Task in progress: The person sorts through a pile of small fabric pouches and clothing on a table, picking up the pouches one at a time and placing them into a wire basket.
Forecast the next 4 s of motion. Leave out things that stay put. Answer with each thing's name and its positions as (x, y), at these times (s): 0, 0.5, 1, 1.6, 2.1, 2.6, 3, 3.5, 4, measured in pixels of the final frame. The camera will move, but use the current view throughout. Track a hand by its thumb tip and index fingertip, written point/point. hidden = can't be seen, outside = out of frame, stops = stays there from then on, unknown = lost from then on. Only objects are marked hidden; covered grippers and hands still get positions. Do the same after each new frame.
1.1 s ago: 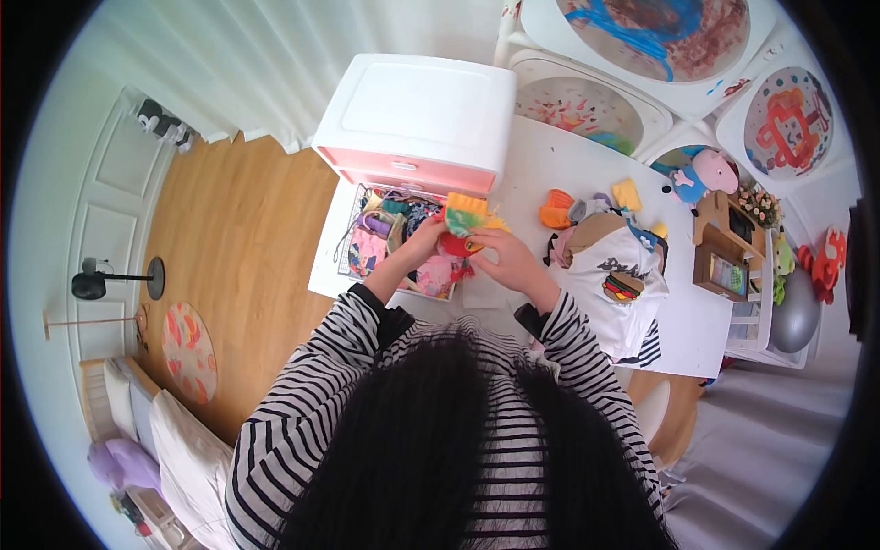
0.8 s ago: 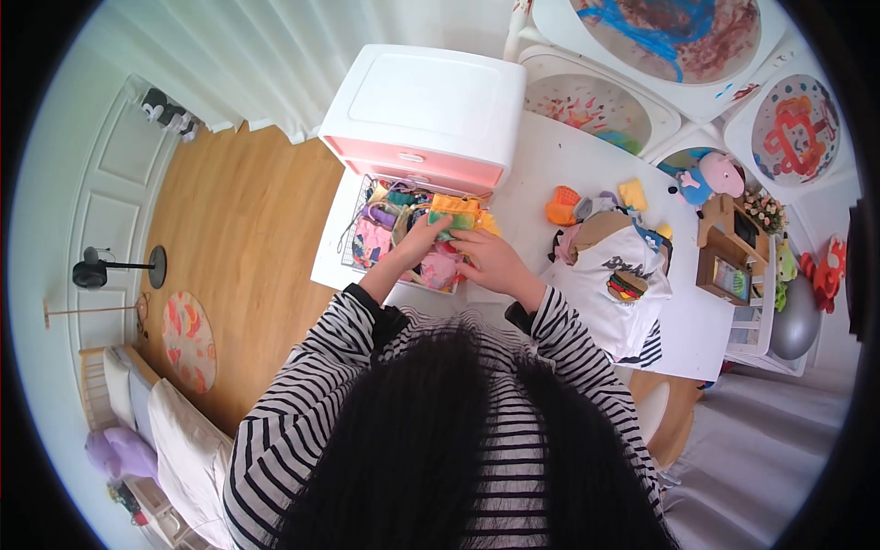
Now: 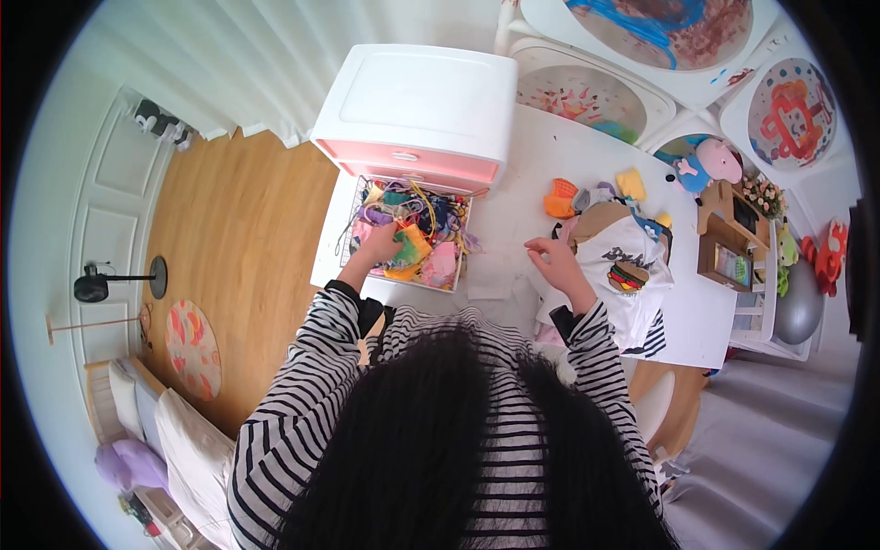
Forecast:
rainbow-colored drawstring pouch: (408, 249) (415, 256) stops
left hand: (400, 244)/(401, 229) (406, 246)/(411, 235) (419, 256)/(424, 226) (421, 255)/(422, 228) (415, 242)/(416, 218) (396, 254)/(392, 212) stops
right hand: (532, 254)/(530, 247) (568, 262)/(568, 254) (606, 290)/(624, 267) (608, 282)/(618, 268) (547, 264)/(557, 253) (498, 287)/(505, 248) (501, 268)/(509, 230) (507, 258)/(518, 232) (500, 266)/(512, 251)

